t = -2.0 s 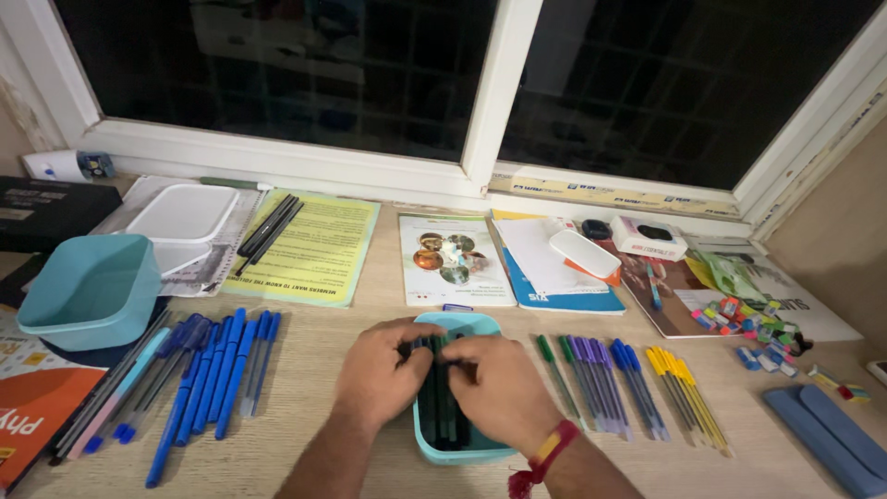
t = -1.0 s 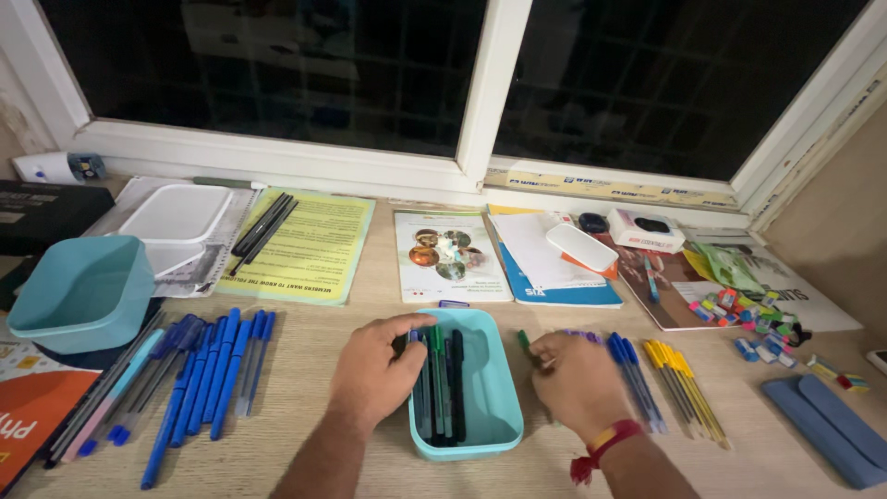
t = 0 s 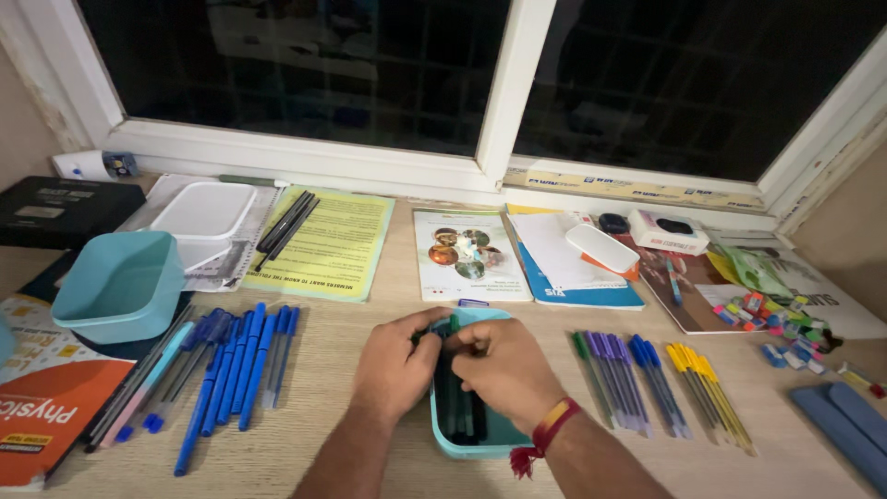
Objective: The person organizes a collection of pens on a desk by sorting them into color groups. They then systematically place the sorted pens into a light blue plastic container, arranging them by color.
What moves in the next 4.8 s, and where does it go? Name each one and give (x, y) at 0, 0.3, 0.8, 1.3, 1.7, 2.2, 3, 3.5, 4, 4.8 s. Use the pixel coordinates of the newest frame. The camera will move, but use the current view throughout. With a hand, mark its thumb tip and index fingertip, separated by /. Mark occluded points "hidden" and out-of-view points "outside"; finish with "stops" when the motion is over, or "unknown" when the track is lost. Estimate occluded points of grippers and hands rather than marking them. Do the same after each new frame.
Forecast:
green-capped pen: (593, 377) (593, 377) (593, 377) (593, 377) (593, 377) (577, 374) (479, 363) (461, 374) stops
purple-capped pen: (606, 378) (606, 378) (606, 378) (606, 378) (606, 378) (606, 378) (606, 378) (606, 378) (593, 377) (579, 374)
right hand: (456, 364)/(442, 353) (454, 364)/(442, 360) (521, 331)/(515, 318) (542, 375)/(538, 355) (593, 355)/(596, 342) (571, 372)/(572, 348) (478, 361)/(473, 343) (458, 365)/(454, 351) (563, 352)/(565, 343) (570, 381)/(571, 355)

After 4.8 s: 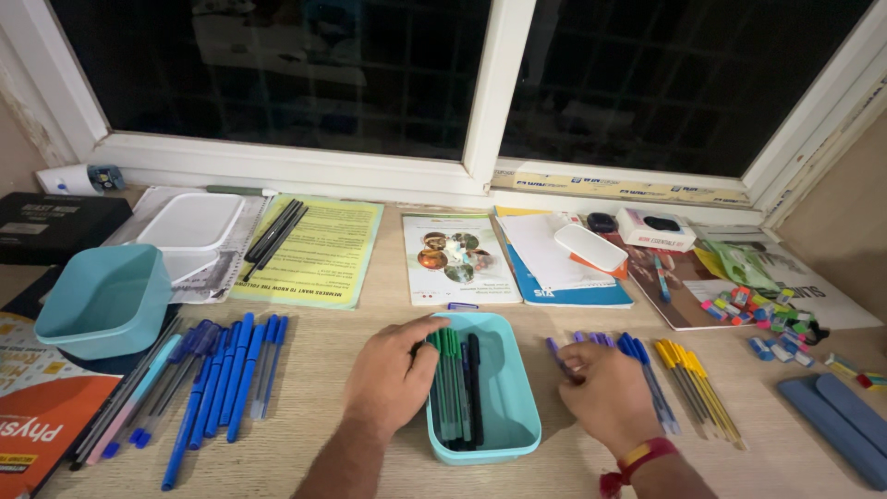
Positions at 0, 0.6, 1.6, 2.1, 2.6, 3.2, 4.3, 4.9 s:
purple-capped pen: (570, 373) (512, 362) (489, 385) stops
purple-capped pen: hidden hidden hidden (578, 365) (551, 354) (500, 380) stops
purple-capped pen: hidden hidden hidden hidden hidden (595, 370) (593, 361) (574, 370)
right hand: (562, 380)/(563, 354) (503, 364)/(493, 346) (530, 350)/(527, 332) (581, 375)/(580, 348) (549, 361)/(538, 348) (496, 379)/(489, 358) (576, 369)/(581, 345) (571, 379)/(560, 359)

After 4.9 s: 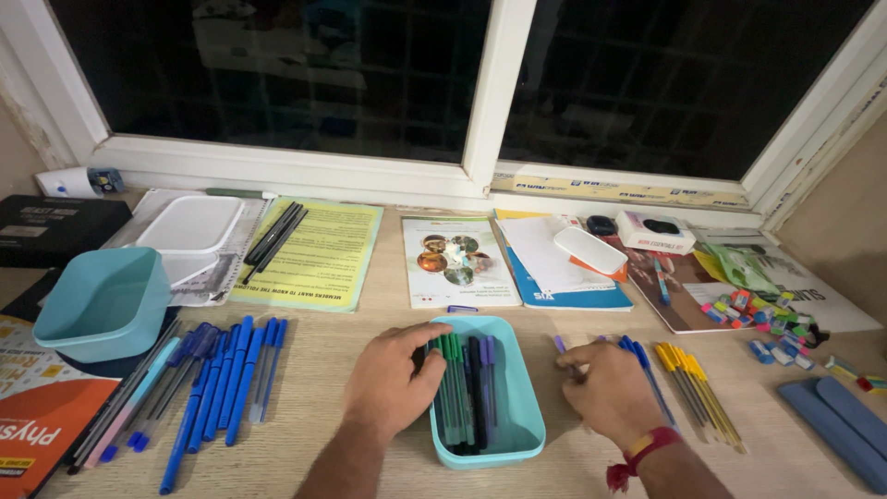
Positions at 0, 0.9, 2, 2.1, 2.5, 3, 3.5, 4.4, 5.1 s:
purple-capped pen: (574, 374) (504, 381) (511, 390) (511, 390) (511, 390) (511, 390) (511, 390) (511, 390) hidden
purple-capped pen: (619, 372) (619, 372) (619, 372) (619, 372) (619, 372) (619, 372) (604, 367) (573, 339) (534, 377)
left hand: (435, 358)/(446, 330) (436, 357)/(446, 327) (436, 352)/(449, 326) (437, 352)/(450, 327) (450, 348)/(462, 324) (485, 350)/(498, 327) (484, 354)/(496, 334) stops
right hand: (570, 384)/(560, 364) (496, 377)/(494, 368) (552, 366)/(551, 354) (551, 383)/(545, 362) (553, 383)/(550, 368) (624, 383)/(629, 363) (608, 389)/(607, 373) (570, 361)/(560, 346) (532, 394)/(526, 367)

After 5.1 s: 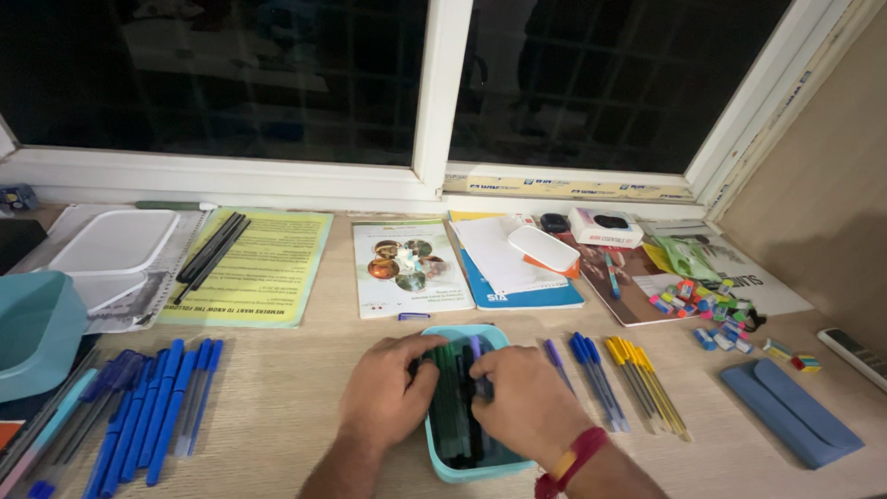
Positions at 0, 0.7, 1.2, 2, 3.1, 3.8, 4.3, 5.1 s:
purple-capped pen: (563, 376) (564, 375) (565, 374) (545, 360) (483, 383) stops
blue-capped pen: (595, 384) (595, 384) (595, 384) (595, 384) (595, 384) (595, 384) (595, 384) (561, 378)
right hand: (482, 399)/(475, 371) (523, 353)/(517, 341) (565, 383)/(568, 368) (546, 374)/(544, 354) (478, 392)/(478, 374) (549, 393)/(546, 377) (572, 386)/(572, 361) (562, 379)/(558, 355)

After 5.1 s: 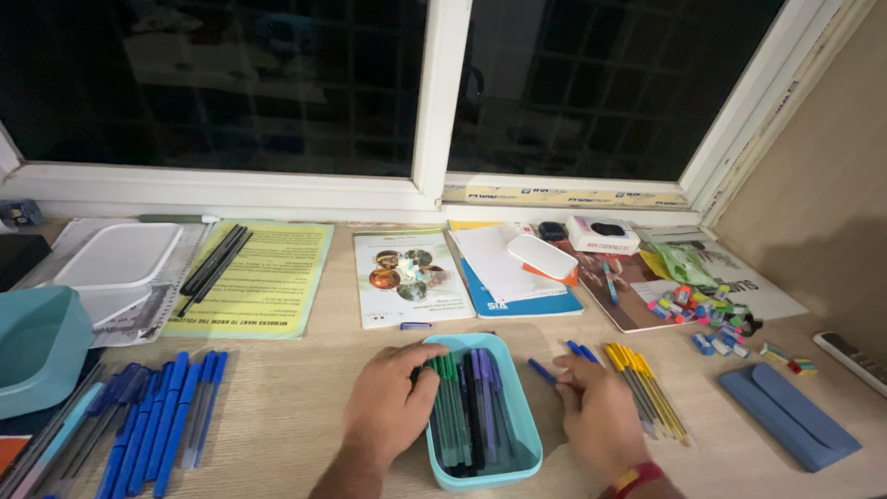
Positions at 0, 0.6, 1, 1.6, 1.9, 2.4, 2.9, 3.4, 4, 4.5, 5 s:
blue-capped pen: (561, 385) (537, 369) (484, 396) (471, 399) (471, 399) (471, 399) (471, 399) hidden hidden hidden hidden
blue-capped pen: (600, 380) (600, 380) (600, 380) (600, 380) (600, 380) (600, 380) (567, 377) (549, 384) (473, 373) (469, 387) (469, 383)
left hand: (427, 370)/(442, 350) (427, 370)/(441, 350) (429, 373)/(440, 351) (429, 371)/(440, 352) (430, 368)/(444, 348) (428, 371)/(442, 351) (436, 364)/(443, 343) (490, 366)/(486, 352) (459, 363)/(462, 371) (453, 359)/(460, 371) (554, 409)/(546, 382)
right hand: (563, 386)/(558, 363) (527, 355)/(516, 344) (473, 387)/(469, 370) (486, 367)/(483, 354) (559, 372)/(557, 360) (562, 397)/(558, 384) (567, 398)/(560, 378) (559, 399)/(544, 379) (473, 394)/(468, 368) (471, 394)/(465, 380) (560, 386)/(558, 369)

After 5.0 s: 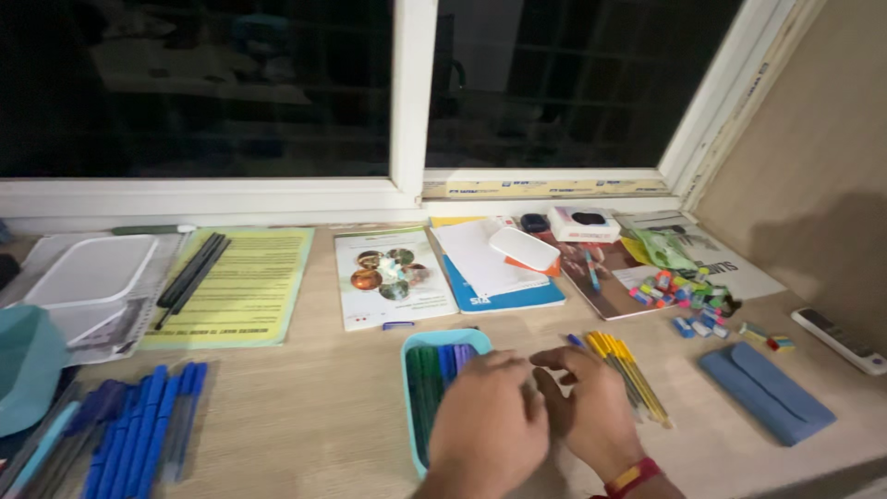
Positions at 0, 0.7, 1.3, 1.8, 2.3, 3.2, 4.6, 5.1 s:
blue-capped pen: (600, 367) (563, 374) (499, 363) (461, 377) (453, 382) hidden hidden hidden
yellow-capped pen: hidden (613, 372) (613, 372) (613, 372) (613, 372) (604, 367) (478, 369) (475, 377)
left hand: (534, 399)/(526, 373) (473, 380)/(474, 360) (443, 410)/(452, 367) (435, 412)/(439, 364) (439, 403)/(436, 358) (461, 373)/(467, 344) (440, 392)/(434, 328) (441, 390)/(437, 335)
right hand: (541, 376)/(540, 359) (568, 387)/(557, 368) (502, 367)/(488, 357) (469, 380)/(460, 367) (495, 366)/(487, 344) (592, 373)/(589, 352) (477, 380)/(472, 353) (488, 366)/(474, 347)

